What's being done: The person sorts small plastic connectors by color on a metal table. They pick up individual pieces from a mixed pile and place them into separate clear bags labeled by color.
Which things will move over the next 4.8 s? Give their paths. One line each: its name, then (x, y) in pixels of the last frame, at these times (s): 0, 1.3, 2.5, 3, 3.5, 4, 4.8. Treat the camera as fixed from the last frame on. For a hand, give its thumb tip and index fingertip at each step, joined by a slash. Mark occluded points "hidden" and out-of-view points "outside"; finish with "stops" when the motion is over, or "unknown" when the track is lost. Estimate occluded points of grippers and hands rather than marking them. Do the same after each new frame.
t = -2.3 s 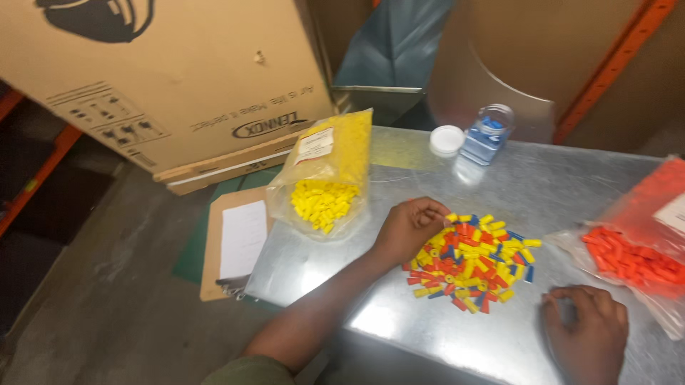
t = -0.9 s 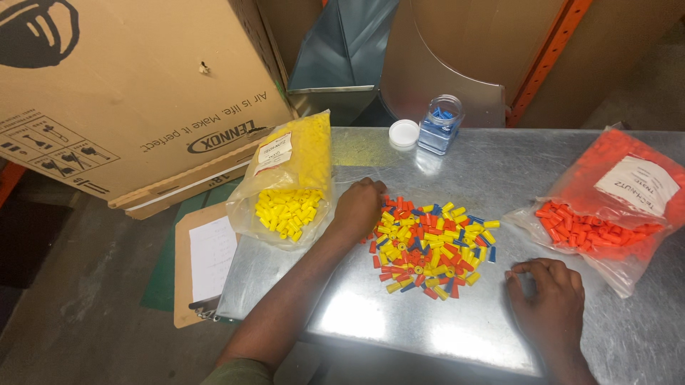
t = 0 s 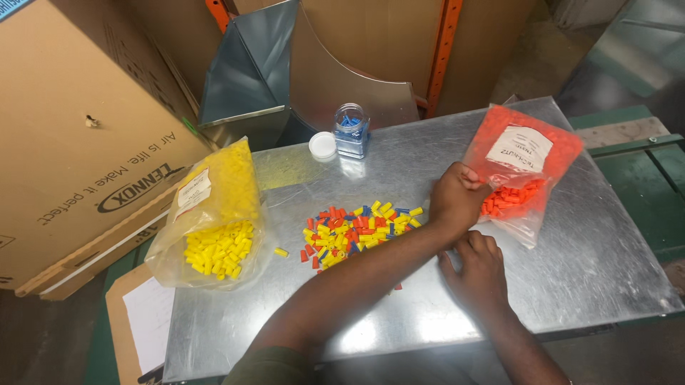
yellow wire connector: (280, 252) (319, 233) hidden hidden (288, 221) (228, 241) hidden
left hand: (490, 191)/(478, 184) (323, 232)/(322, 227) (307, 228)/(303, 227) (302, 235)/(307, 223) (284, 227)/(290, 219) (226, 243)/(225, 239) (284, 261)/(286, 253)

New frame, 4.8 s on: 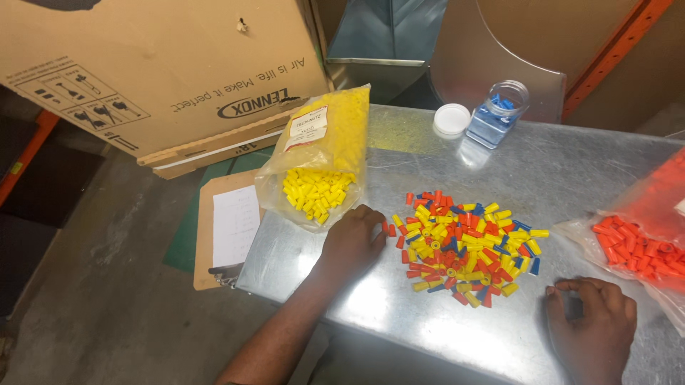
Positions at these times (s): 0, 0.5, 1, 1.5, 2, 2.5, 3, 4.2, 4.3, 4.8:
red wire connector: (385, 227) (441, 209) hidden hidden hidden hidden hidden hidden hidden hidden
red wire connector: hidden hidden hidden (433, 195) (433, 195) (441, 196) (649, 258) hidden hidden hidden
red wire connector: hidden hidden hidden hidden hidden hidden hidden (455, 199) (455, 199) (463, 178)
left hand: (383, 232)/(385, 223) (439, 215)/(446, 212) outside (558, 234)/(571, 219) (416, 201)/(417, 196) (432, 197)/(435, 192) (629, 263)/(629, 259) (448, 201)/(465, 185) (451, 201)/(461, 189) (469, 185)/(468, 178)
right hand: (555, 292)/(559, 287) (560, 296)/(562, 290) (563, 295)/(568, 289) (563, 296)/(566, 287) (560, 294)/(561, 288) (564, 298)/(564, 292) (563, 297)/(570, 290) (560, 307)/(563, 290) stops

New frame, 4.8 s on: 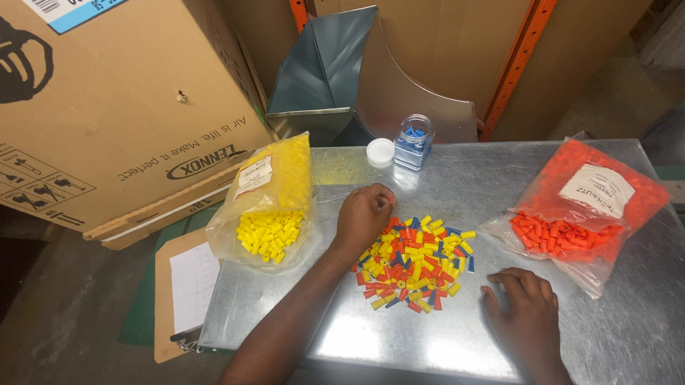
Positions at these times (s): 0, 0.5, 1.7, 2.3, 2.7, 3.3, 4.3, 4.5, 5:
red wire connector: (387, 198) (532, 228) hidden hidden hidden hidden hidden hidden hidden
red wire connector: (394, 221) (394, 221) (379, 213) (441, 206) (567, 226) hidden hidden hidden hidden
blue wire connector: hidden (374, 216) (374, 216) (374, 216) (374, 216) (388, 214) (413, 116) hidden hidden
left hand: (393, 202)/(391, 197) (539, 227)/(533, 228) (372, 216)/(380, 209) (432, 208)/(435, 204) (559, 224)/(543, 221) (388, 205)/(394, 200) (417, 130)/(408, 118) (429, 177)/(427, 180) (410, 225)/(412, 217)

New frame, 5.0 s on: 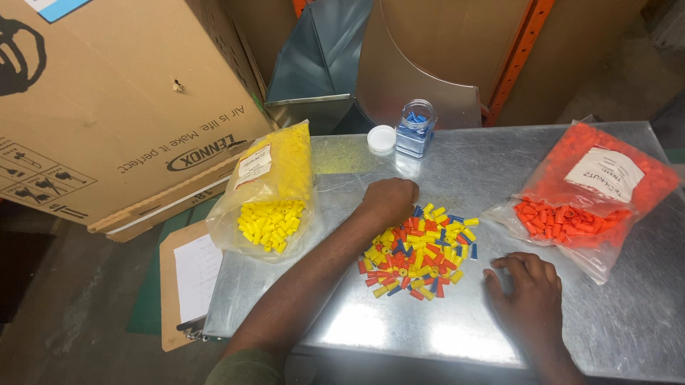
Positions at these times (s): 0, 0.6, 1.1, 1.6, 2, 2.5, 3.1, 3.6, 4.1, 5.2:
yellow wire connector: (428, 209) (423, 183) (358, 232) (277, 214) hidden hidden hidden hidden hidden hidden
red wire connector: hidden hidden (365, 213) (365, 213) (365, 213) (365, 213) (378, 211) (383, 193) (540, 234) hidden
left hand: (411, 210)/(414, 203) (419, 182)/(424, 178) (357, 237)/(360, 228) (278, 214)/(275, 209) (355, 218)/(362, 209) (363, 212)/(368, 210) (372, 217)/(383, 206) (389, 199)/(394, 191) (527, 236)/(535, 238) (408, 202)/(404, 200)

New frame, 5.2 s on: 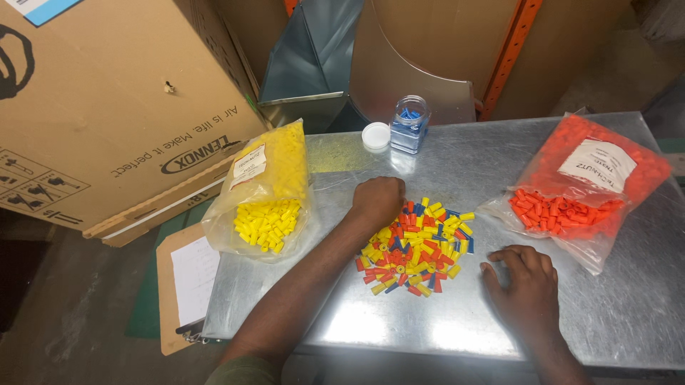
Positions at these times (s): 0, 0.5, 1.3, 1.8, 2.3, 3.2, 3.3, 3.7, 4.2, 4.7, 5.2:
red wire connector: (409, 204) (405, 192) (526, 237) (525, 201) hidden hidden hidden hidden hidden hidden hidden
yellow wire connector: (425, 201) (425, 201) (425, 201) (425, 201) (425, 201) (355, 239) (329, 248) (272, 215) hidden hidden hidden
red wire connector: hidden hidden hidden hidden hidden (378, 200) (378, 200) (378, 200) (382, 201) (405, 189) (523, 217)
left hand: (404, 197)/(401, 196) (404, 180)/(410, 180) (514, 234)/(516, 233) (515, 201)/(514, 198) (422, 196)/(426, 194) (355, 241)/(355, 240) (320, 245)/(322, 245) (272, 213)/(262, 208) (383, 205)/(382, 200) (402, 189)/(407, 185) (523, 224)/(521, 220)

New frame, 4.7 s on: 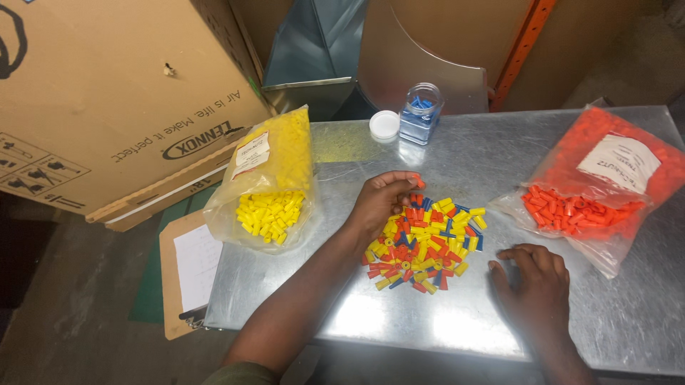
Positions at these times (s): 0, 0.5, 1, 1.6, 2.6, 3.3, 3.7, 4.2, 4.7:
red wire connector: (418, 182) (542, 214) hidden hidden hidden hidden hidden hidden hidden
red wire connector: hidden (417, 197) (417, 197) (418, 200) (563, 221) hidden hidden hidden hidden
yellow wire connector: hidden hidden hidden (447, 202) (447, 202) (447, 202) (457, 188) (320, 226) hidden
left hand: (415, 181)/(420, 177) (541, 221)/(539, 216) (498, 207)/(507, 199) (417, 199)/(418, 198) (562, 226)/(560, 220) (439, 206)/(456, 192) (445, 195)/(456, 182) (317, 228)/(320, 226) (308, 205)/(308, 197)

